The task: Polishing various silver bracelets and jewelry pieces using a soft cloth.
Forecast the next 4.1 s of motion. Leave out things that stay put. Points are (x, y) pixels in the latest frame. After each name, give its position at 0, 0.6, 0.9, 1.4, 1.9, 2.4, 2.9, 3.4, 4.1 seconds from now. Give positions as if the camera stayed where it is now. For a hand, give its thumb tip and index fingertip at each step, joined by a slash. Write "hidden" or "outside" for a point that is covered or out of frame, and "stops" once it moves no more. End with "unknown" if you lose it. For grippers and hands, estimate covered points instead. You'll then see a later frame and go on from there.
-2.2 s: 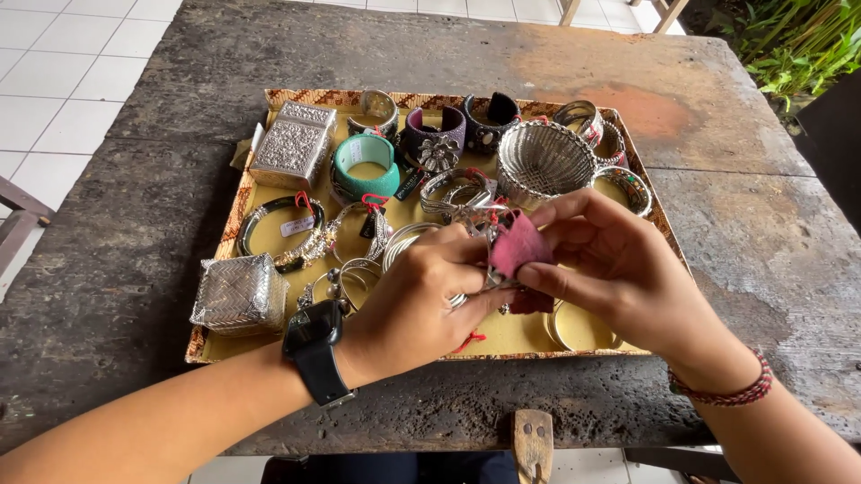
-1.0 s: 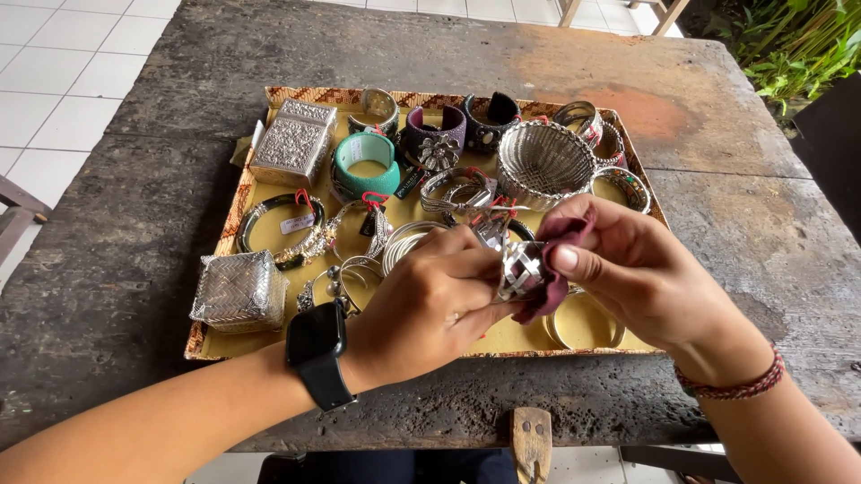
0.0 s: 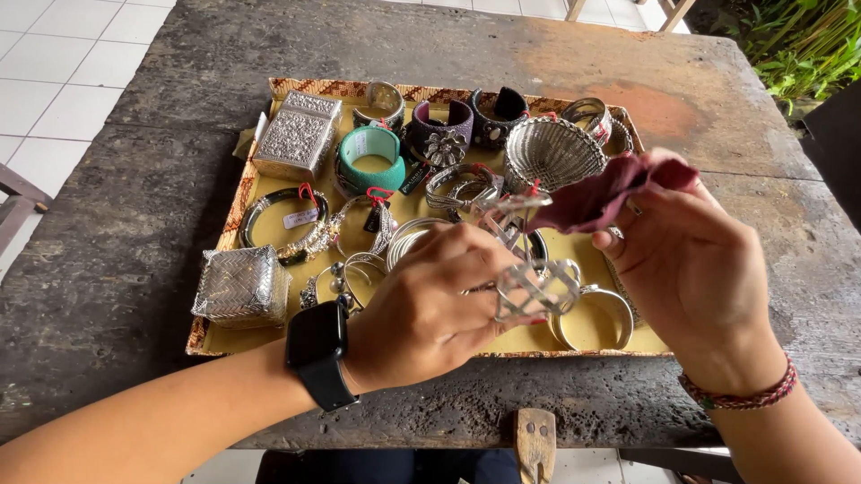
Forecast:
silver lattice cuff bracelet: (522, 262) (507, 235) (513, 244) (516, 257) (501, 259) (492, 248) (490, 250) (490, 250) (499, 244)
maroon polishing cloth: (605, 194) (569, 209) (551, 217) (535, 227) (518, 237) (521, 240) (521, 244) (517, 247) (532, 243)
left hand: (523, 326)/(533, 308) (523, 289)/(519, 270) (528, 294)/(520, 276) (520, 289)/(491, 296) (518, 286)/(509, 282) (495, 279)/(493, 298) (494, 277)/(501, 294) (498, 282)/(505, 293) (516, 301)/(526, 301)
right hand: (640, 195)/(635, 185) (616, 241)/(599, 181) (597, 227)/(597, 220) (598, 255)/(608, 244) (572, 260)/(556, 240) (530, 285)/(520, 222) (536, 288)/(518, 234) (530, 292)/(517, 228) (542, 287)/(539, 236)

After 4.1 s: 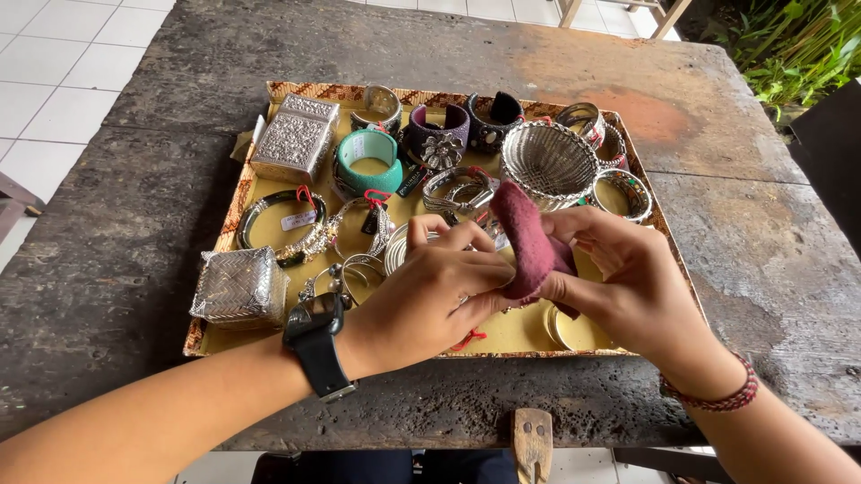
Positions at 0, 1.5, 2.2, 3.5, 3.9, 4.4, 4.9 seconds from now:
silver lattice cuff bracelet: (495, 245) (487, 245) (497, 249) (481, 240) (488, 245) (496, 241) (493, 225)
maroon polishing cloth: (527, 243) (523, 247) (515, 260) (496, 248) (503, 249) (507, 240) (558, 220)
left hand: (512, 301)/(522, 301) (522, 311)/(537, 293) (525, 306)/(539, 300) (521, 292)/(528, 275) (514, 305)/(525, 275) (517, 297)/(484, 305) (513, 266)/(487, 283)
right hand: (538, 287)/(534, 237) (537, 278)/(522, 248) (535, 289)/(516, 254) (534, 259)/(530, 232) (534, 260)/(526, 232) (532, 267)/(520, 229) (589, 187)/(557, 203)

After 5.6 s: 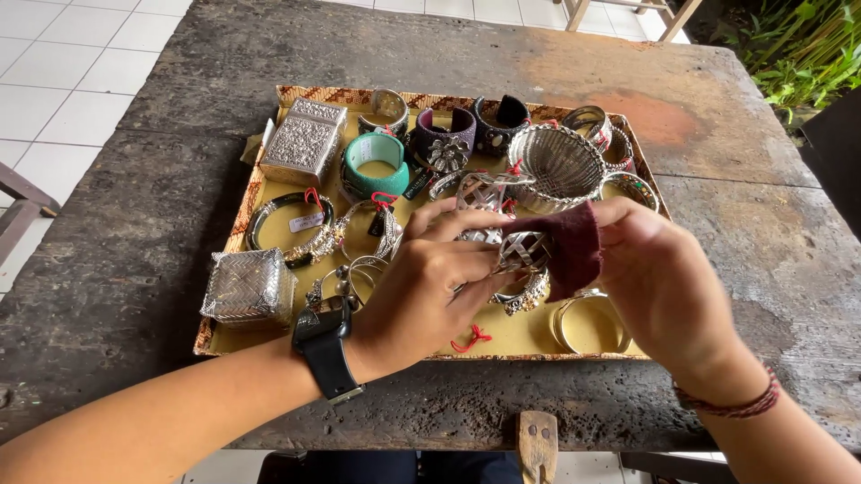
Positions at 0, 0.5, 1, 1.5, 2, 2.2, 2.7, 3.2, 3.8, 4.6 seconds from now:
silver lattice cuff bracelet: (506, 229) (539, 232) (536, 210) (547, 213) (499, 216) (492, 223) (516, 241) (507, 234) (491, 227) (491, 232)
maroon polishing cloth: (568, 246) (549, 290) (527, 274) (526, 283) (540, 269) (546, 275) (570, 248) (584, 248) (537, 249) (528, 264)
left hand: (514, 283)/(506, 284) (519, 290)/(544, 284) (508, 268)/(503, 257) (513, 262)/(516, 250) (501, 259)/(494, 277) (505, 276)/(502, 288) (522, 297)/(495, 297) (520, 287)/(454, 292) (517, 289)/(492, 297) (518, 298)/(500, 302)
right hand: (611, 224)/(565, 238) (613, 281)/(572, 297) (544, 291)/(530, 288) (539, 294)/(537, 284) (531, 285)/(542, 269) (539, 276)/(543, 269) (587, 208)/(583, 224) (611, 200)/(606, 225) (551, 248)/(546, 257) (548, 261)/(531, 249)

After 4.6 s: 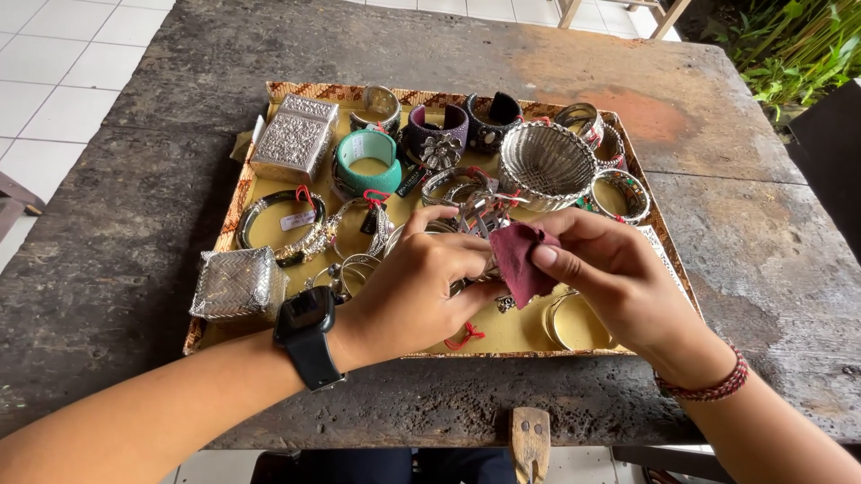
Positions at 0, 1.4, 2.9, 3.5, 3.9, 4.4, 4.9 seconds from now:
silver lattice cuff bracelet: (484, 229) (492, 234) (483, 239) (494, 226) (488, 230) (494, 235) (496, 248)
maroon polishing cloth: (522, 261) (522, 271) (526, 284) (547, 269) (548, 271) (548, 270) (542, 281)
left hand: (512, 295)/(494, 299) (492, 285)/(484, 297) (493, 290)/(497, 292) (505, 283)/(486, 279) (506, 292)/(492, 295) (514, 298)/(484, 296) (514, 303)/(500, 301)
right hand: (541, 257)/(524, 246) (517, 287)/(527, 258) (500, 295)/(512, 289) (530, 275)/(519, 260) (536, 258)/(555, 231) (540, 252)/(553, 259) (539, 271)/(527, 268)

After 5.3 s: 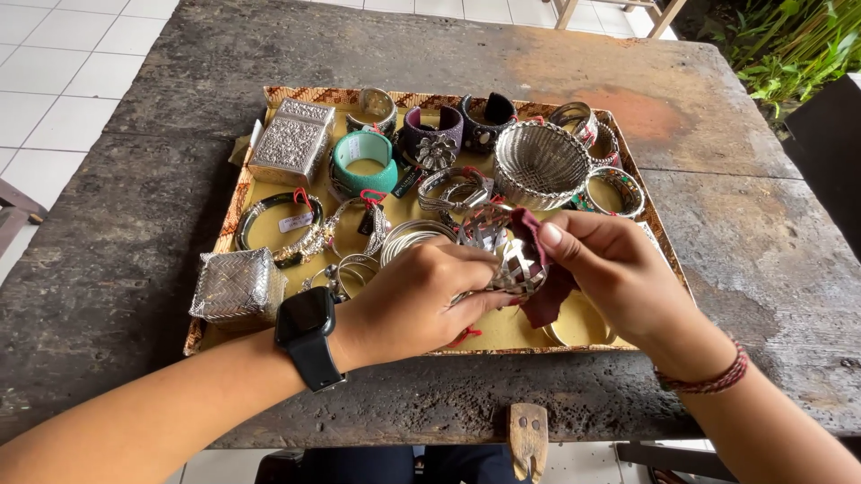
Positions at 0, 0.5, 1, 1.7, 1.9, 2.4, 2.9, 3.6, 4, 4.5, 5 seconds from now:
silver lattice cuff bracelet: (504, 250) (488, 245) (483, 241) (487, 224) (490, 220) (480, 211) (460, 191) (493, 223) (499, 227) (478, 214) (492, 236)
maroon polishing cloth: (543, 269) (536, 263) (534, 264) (533, 253) (546, 241) (532, 197) (509, 207) (532, 234) (563, 188) (509, 245) (529, 257)
left hand: (511, 302)/(463, 307) (509, 294)/(473, 300) (503, 293)/(477, 298) (504, 275)/(460, 282) (503, 268)/(464, 279) (492, 261)/(463, 270) (484, 231)/(432, 254) (502, 279)/(492, 274) (501, 275)/(450, 284) (495, 273)/(467, 279) (509, 298)/(503, 300)
right hand: (540, 232)/(529, 276) (525, 254)/(533, 270) (524, 277)/(528, 264) (527, 245)/(526, 246) (539, 214)/(537, 233) (559, 184)/(523, 189) (530, 187)/(507, 164) (526, 215)/(529, 251) (575, 169)/(543, 168) (508, 258)/(501, 237) (534, 263)/(511, 245)

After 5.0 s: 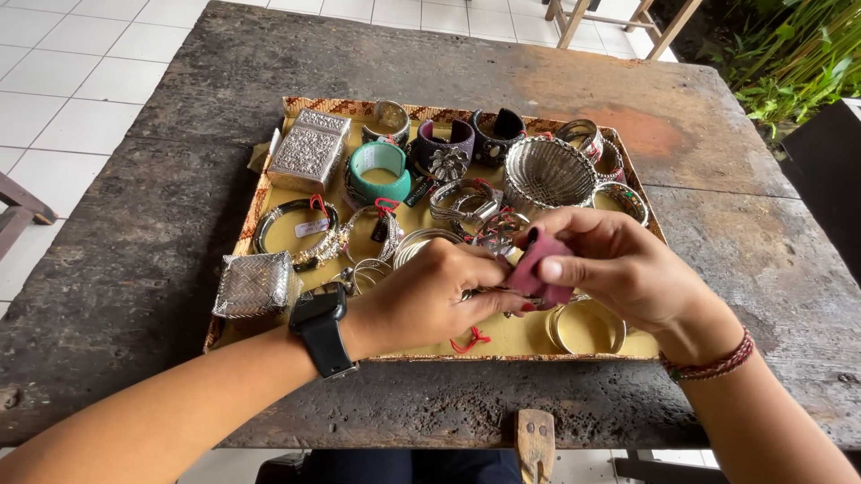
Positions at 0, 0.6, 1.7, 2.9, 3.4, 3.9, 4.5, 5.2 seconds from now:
silver lattice cuff bracelet: (504, 246) (517, 266) (503, 235) (499, 220) (520, 241) (504, 220) (498, 221) (515, 247)
maroon polishing cloth: (541, 266) (557, 273) (544, 261) (561, 236) (570, 274) (577, 203) (522, 232) (549, 273)
left hand: (521, 306)/(514, 308) (525, 312)/(484, 314) (514, 298)/(495, 293) (515, 273)/(491, 279) (519, 292)/(504, 291) (514, 270)/(490, 276) (505, 275)/(499, 277) (511, 305)/(494, 311)
right hand: (546, 272)/(523, 255) (546, 256)/(518, 254) (527, 273)/(542, 272) (544, 270)/(528, 222) (570, 231)/(574, 245) (628, 181)/(582, 181) (552, 250)/(539, 207) (554, 276)/(546, 260)

